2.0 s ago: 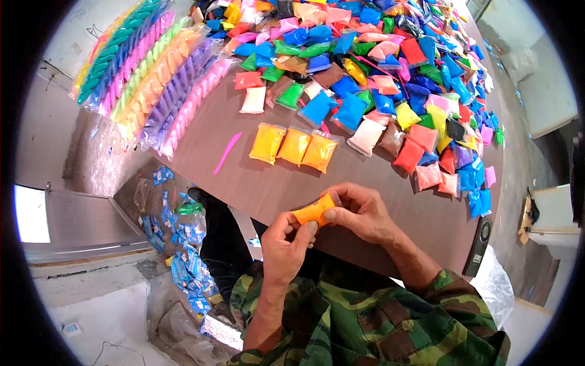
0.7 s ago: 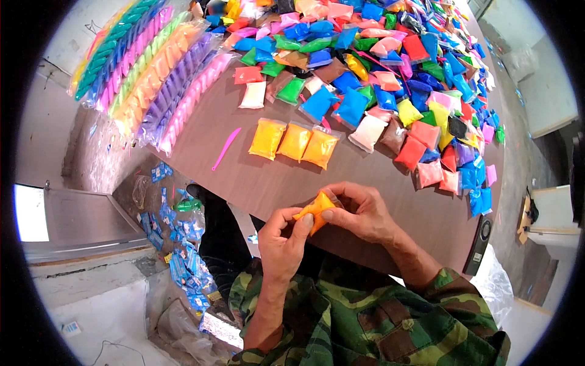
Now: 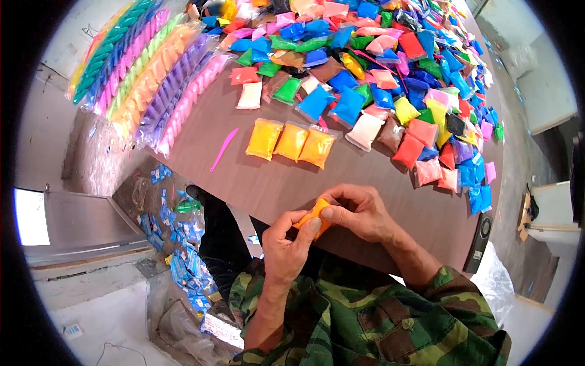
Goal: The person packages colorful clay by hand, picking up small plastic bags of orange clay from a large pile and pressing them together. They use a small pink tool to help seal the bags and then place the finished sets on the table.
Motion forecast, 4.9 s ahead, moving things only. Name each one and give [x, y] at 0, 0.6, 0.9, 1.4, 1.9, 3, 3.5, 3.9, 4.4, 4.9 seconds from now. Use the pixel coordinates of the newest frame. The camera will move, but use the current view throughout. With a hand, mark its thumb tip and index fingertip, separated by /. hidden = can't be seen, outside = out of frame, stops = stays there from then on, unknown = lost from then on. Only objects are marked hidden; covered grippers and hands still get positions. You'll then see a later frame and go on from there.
left hand: [314, 221]/[310, 214] [312, 219]/[309, 214] [314, 222]/[310, 217] [310, 222]/[303, 211] [311, 218]/[296, 207] [268, 196]/[257, 189] [233, 178]/[221, 162] [235, 181]/[220, 162] [235, 185]/[222, 164] [237, 185]/[222, 165]
right hand: [325, 212]/[319, 203] [326, 207]/[319, 200] [328, 203]/[320, 197] [330, 202]/[321, 194] [330, 199]/[322, 193] [329, 204]/[324, 195] [317, 229]/[311, 207] [305, 261]/[309, 216] [310, 259]/[310, 222] [315, 255]/[310, 222]

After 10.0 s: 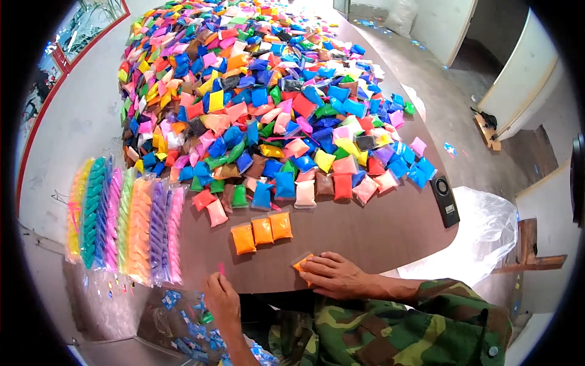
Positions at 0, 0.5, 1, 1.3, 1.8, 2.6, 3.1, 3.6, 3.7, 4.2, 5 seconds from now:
small bag of orange clay: [304, 268] [320, 263] [320, 263] [321, 261] [320, 264] [324, 261] [320, 264] stops
small pink plastic tool: [222, 271] [313, 267] [298, 261] [315, 254] [317, 267] [319, 247] [315, 261] [319, 264] [312, 263] [320, 272] [302, 274]
left hand: [225, 278]/[224, 275] [312, 273]/[308, 271] [297, 267]/[292, 270] [311, 259]/[307, 263] [312, 272]/[307, 277] [313, 252]/[309, 256] [309, 266]/[305, 271] [314, 270]/[310, 275] [308, 266]/[304, 271] [316, 277]/[312, 284] [302, 281]/[299, 286]
right hand: [318, 290]/[304, 275] [335, 282]/[326, 274] [334, 283]/[327, 274] [333, 281]/[327, 272] [334, 280]/[325, 270] [332, 278]/[325, 270] [333, 277]/[325, 270] [332, 278]/[327, 269] [332, 277]/[326, 269] [333, 272]/[325, 263] [328, 275]/[325, 263]

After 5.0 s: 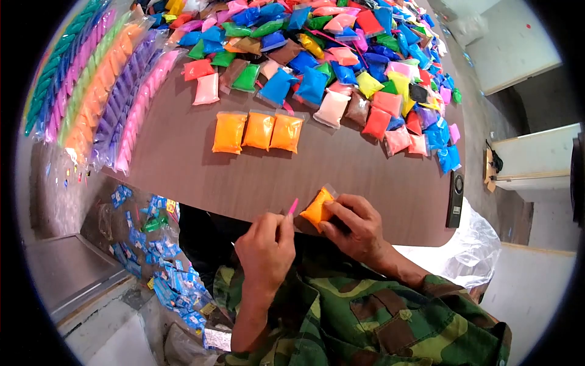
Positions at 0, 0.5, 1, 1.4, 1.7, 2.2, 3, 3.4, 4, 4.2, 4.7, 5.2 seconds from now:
small bag of orange clay: [318, 210] [316, 213] [316, 213] [314, 213] [313, 213] [313, 213] [312, 213] [316, 212] [318, 211] [321, 212] [321, 213] [338, 209]
small pink plastic tool: [292, 209] [287, 204] [289, 207] [304, 220] [309, 223] [309, 222] [289, 204] [306, 197] [299, 201] [319, 213] [316, 218] [310, 215]
left hand: [290, 219]/[282, 225] [286, 216]/[278, 223] [289, 219]/[282, 226] [296, 228]/[290, 234] [304, 230]/[297, 237] [305, 227]/[297, 235] [289, 214]/[282, 222] [301, 203]/[292, 216] [297, 211]/[290, 219] [311, 220]/[303, 228] [308, 224]/[299, 231] [305, 223]/[294, 231]
right hand: [325, 222]/[330, 205] [328, 216]/[328, 204] [328, 217]/[330, 206] [324, 223]/[326, 212] [321, 228]/[325, 211] [320, 230]/[325, 210] [322, 230]/[324, 210] [324, 228]/[327, 209] [327, 227]/[335, 216] [329, 228]/[337, 215] [331, 233]/[334, 221] [338, 233]/[344, 216]

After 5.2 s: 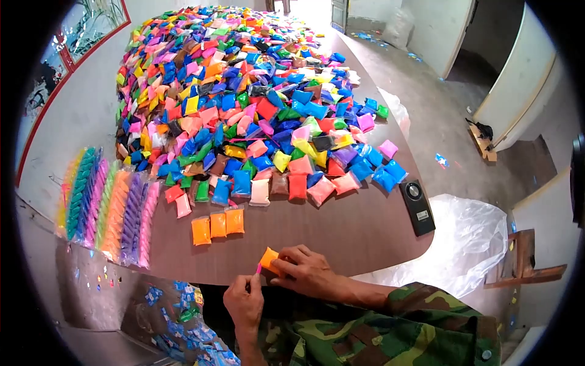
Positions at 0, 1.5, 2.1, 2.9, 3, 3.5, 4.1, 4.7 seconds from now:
small pink plastic tool: [259, 270] [249, 264] [255, 268] [252, 266] [251, 266] [251, 265] [269, 266] [207, 262]
left hand: [255, 276]/[250, 283] [250, 269]/[246, 276] [254, 273]/[251, 281] [253, 272]/[250, 280] [253, 273]/[250, 280] [253, 270]/[250, 278] [264, 271]/[261, 277] [209, 269]/[207, 276]
right hand: [279, 278]/[276, 264] [273, 265]/[269, 254] [276, 266]/[272, 249] [277, 262]/[275, 249] [276, 262]/[275, 249] [274, 264]/[277, 252] [274, 267]/[271, 247] [285, 283]/[269, 259]

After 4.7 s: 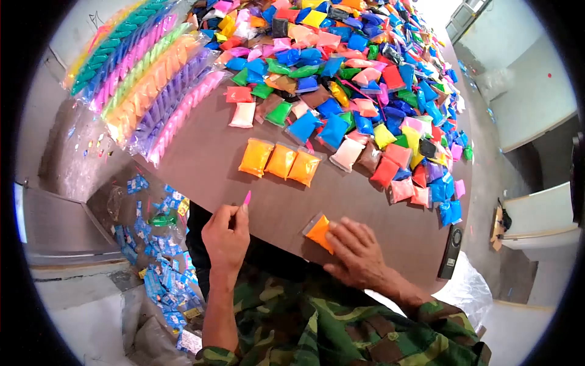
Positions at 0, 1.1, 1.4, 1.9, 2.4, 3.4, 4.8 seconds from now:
small bag of orange clay: [321, 232] [328, 223] [317, 179] hidden hidden [302, 170] [302, 172]
small pink plastic tool: [247, 199] [230, 195] [212, 158] [210, 154] [211, 154] [251, 156] [219, 125]
left hand: [245, 210]/[239, 217] [226, 204]/[222, 212] [210, 167]/[206, 175] [208, 162]/[205, 168] [209, 162]/[205, 168] [249, 163]/[243, 160] [217, 132]/[213, 130]
right hand: [327, 266]/[328, 234] [326, 238]/[330, 223] [305, 198]/[314, 181] [269, 182]/[276, 160] [276, 178]/[276, 164] [299, 182]/[307, 159] [313, 171]/[316, 150]

